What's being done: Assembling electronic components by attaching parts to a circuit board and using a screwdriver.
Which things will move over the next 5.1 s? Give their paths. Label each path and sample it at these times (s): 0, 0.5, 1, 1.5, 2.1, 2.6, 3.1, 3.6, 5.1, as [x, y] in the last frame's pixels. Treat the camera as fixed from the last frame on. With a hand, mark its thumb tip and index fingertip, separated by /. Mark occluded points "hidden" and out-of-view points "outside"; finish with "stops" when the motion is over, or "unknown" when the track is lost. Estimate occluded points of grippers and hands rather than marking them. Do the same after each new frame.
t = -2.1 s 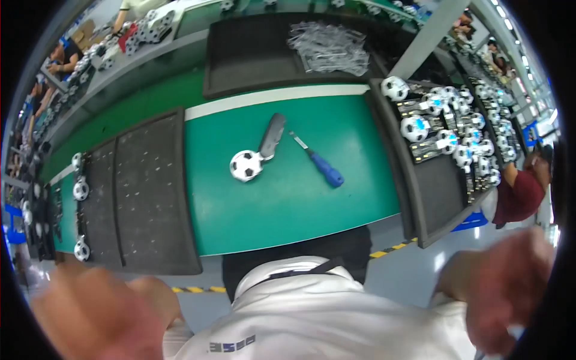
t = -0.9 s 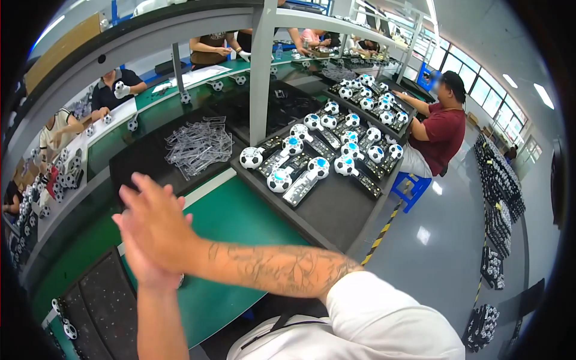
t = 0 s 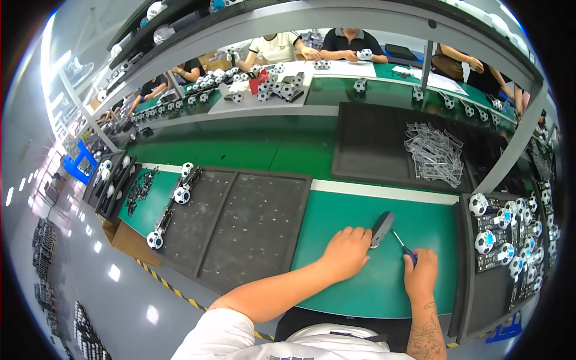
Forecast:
soccer-ball device with black circuit-board arm: [378, 234] [406, 244] [395, 269] [390, 245] [366, 219] [369, 222] [369, 222] [371, 226] [355, 214]
blue-handled screwdriver: [407, 251] [445, 231] [433, 246] [425, 238] [390, 260] [390, 266] [390, 269] [394, 270] hidden
clear plastic cover with black insert: hidden [416, 239] [401, 273] [392, 235] [363, 206] [366, 208] [366, 208] [371, 212] [346, 202]
left hand: [364, 254]/[364, 232] [390, 275]/[400, 254] [379, 288]/[391, 274] [381, 280]/[388, 271] [377, 245]/[382, 231] [379, 249]/[383, 232] [381, 251]/[382, 236] [382, 255]/[381, 243] [377, 240]/[374, 222]
right hand: [407, 262]/[415, 252] [436, 233]/[438, 221] [416, 259]/[419, 240] [419, 244]/[419, 231] [394, 270]/[390, 253] [394, 275]/[386, 261] [395, 276]/[386, 266] [391, 275]/[384, 270] unknown

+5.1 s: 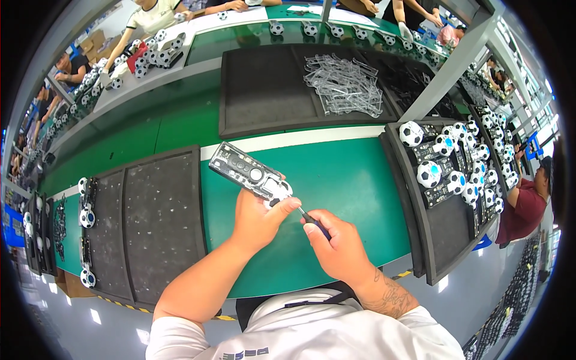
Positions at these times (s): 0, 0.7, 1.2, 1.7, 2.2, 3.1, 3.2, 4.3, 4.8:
soccer-ball device with black circuit-board arm: [255, 178] [260, 181] [266, 183] [283, 180] [304, 204] [316, 226] [316, 226] [314, 220] [315, 218]
blue-handled screwdriver: hidden [305, 232] [308, 229] [332, 216] [336, 186] stops
clear plastic cover with black insert: [239, 166] [247, 166] [255, 171] [291, 175] [312, 201] [326, 221] [326, 221] [324, 215] [325, 214]
left hand: [292, 201]/[283, 180] [288, 204]/[285, 184] [303, 216]/[294, 190] [293, 205]/[286, 193] [300, 226]/[299, 202] [301, 252]/[315, 207] [301, 252]/[315, 207] [298, 247]/[313, 204] [302, 245]/[313, 198]

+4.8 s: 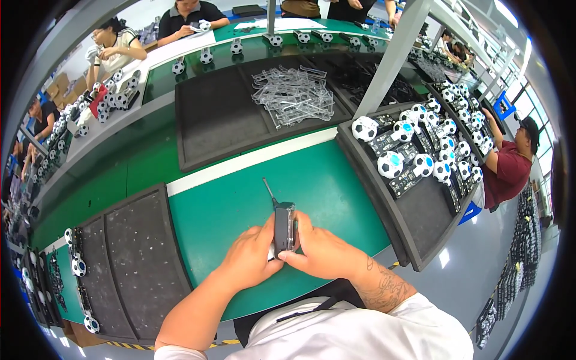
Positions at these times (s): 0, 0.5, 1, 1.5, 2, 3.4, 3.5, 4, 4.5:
soccer-ball device with black circuit-board arm: [284, 232] [276, 234] [262, 215] [265, 216] [264, 218] [300, 253] [299, 244] [291, 224] [401, 218]
clear plastic cover with black insert: [292, 227] [304, 232] [308, 210] [375, 255] [437, 71] hidden hidden hidden hidden
left hand: [277, 260]/[277, 214] [265, 261]/[270, 217] [270, 244]/[264, 204] [274, 245]/[266, 205] [271, 247]/[266, 210] [289, 280]/[299, 250] [289, 273]/[295, 242] [279, 252]/[273, 224] [280, 260]/[286, 231]
right hand: [290, 255]/[295, 217] [307, 254]/[301, 230] [318, 226]/[306, 221] [394, 256]/[381, 256] [436, 79]/[433, 72] [311, 233]/[303, 229] [317, 218]/[310, 218] [319, 211]/[313, 204] [446, 189]/[436, 190]

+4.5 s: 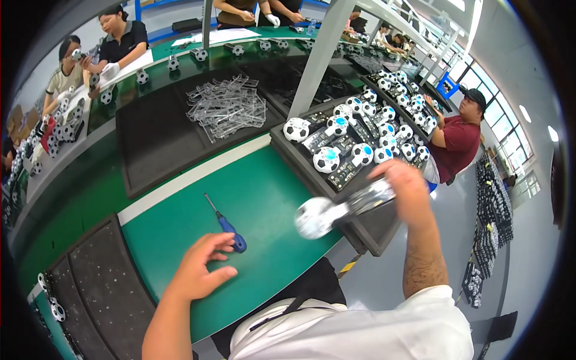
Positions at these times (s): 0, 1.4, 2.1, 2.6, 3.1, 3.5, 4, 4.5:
soccer-ball device with black circuit-board arm: [344, 209] [363, 181] stops
soccer-ball device with black circuit-board arm: [54, 306] [54, 306] [54, 306] [74, 342] hidden [129, 238] [183, 211] [187, 214]
left hand: [234, 271]/[233, 241] [230, 256]/[227, 242] unknown
right hand: [384, 172]/[374, 175] [251, 246]/[239, 232] [240, 242]/[230, 229] [242, 242]/[236, 228] [247, 236]/[237, 217] [243, 253]/[228, 243] outside outside

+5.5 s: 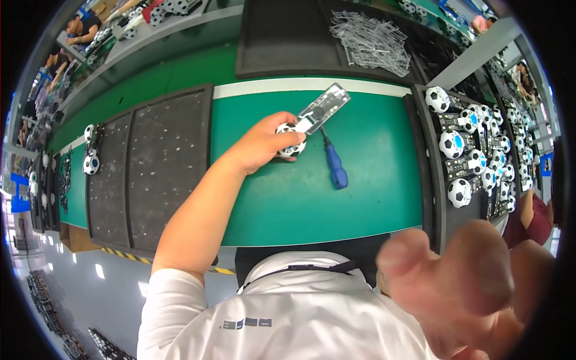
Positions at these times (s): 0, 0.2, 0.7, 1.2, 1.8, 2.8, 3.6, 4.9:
blue-handled screwdriver: [333, 159] [333, 159] [333, 159] [333, 159] [333, 159] [333, 159] [333, 159] [380, 109]
soccer-ball device with black circuit-board arm: [309, 122] [305, 120] [305, 122] [311, 123] [299, 122] [303, 124] [302, 124] [330, 141]
left hand: [301, 136]/[302, 128] [300, 137]/[301, 128] [304, 134]/[305, 127] [300, 140]/[299, 131] [288, 141]/[290, 128] [288, 139]/[290, 125] [288, 140]/[286, 126] [311, 187]/[324, 163]

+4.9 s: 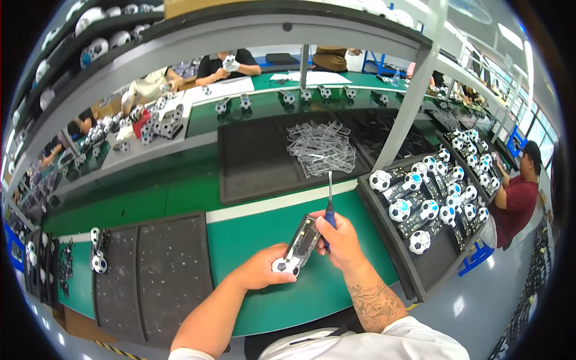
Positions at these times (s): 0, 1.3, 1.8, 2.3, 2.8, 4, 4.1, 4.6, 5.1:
blue-handled screwdriver: [330, 213] [296, 263] [293, 262] [292, 258] [291, 257] [293, 259] [292, 258] [305, 248] [316, 239]
soccer-ball device with black circuit-board arm: [299, 247] [261, 227] [258, 228] [249, 228] [249, 224] [254, 227] [255, 226] [274, 232] [294, 240]
left hand: [294, 283]/[300, 264] [284, 251]/[277, 237] [281, 246]/[274, 238] [269, 238]/[266, 230] [275, 240]/[266, 231] [281, 251]/[273, 234] [281, 251]/[274, 234] [278, 257]/[275, 241] [290, 263]/[287, 248]
right hand: [314, 228]/[309, 220] [303, 269]/[294, 252] [296, 268]/[289, 251] [294, 266]/[287, 248] [294, 263]/[289, 245] [294, 260]/[286, 242] [295, 261]/[287, 241] [314, 256]/[303, 241] [314, 256]/[312, 230]

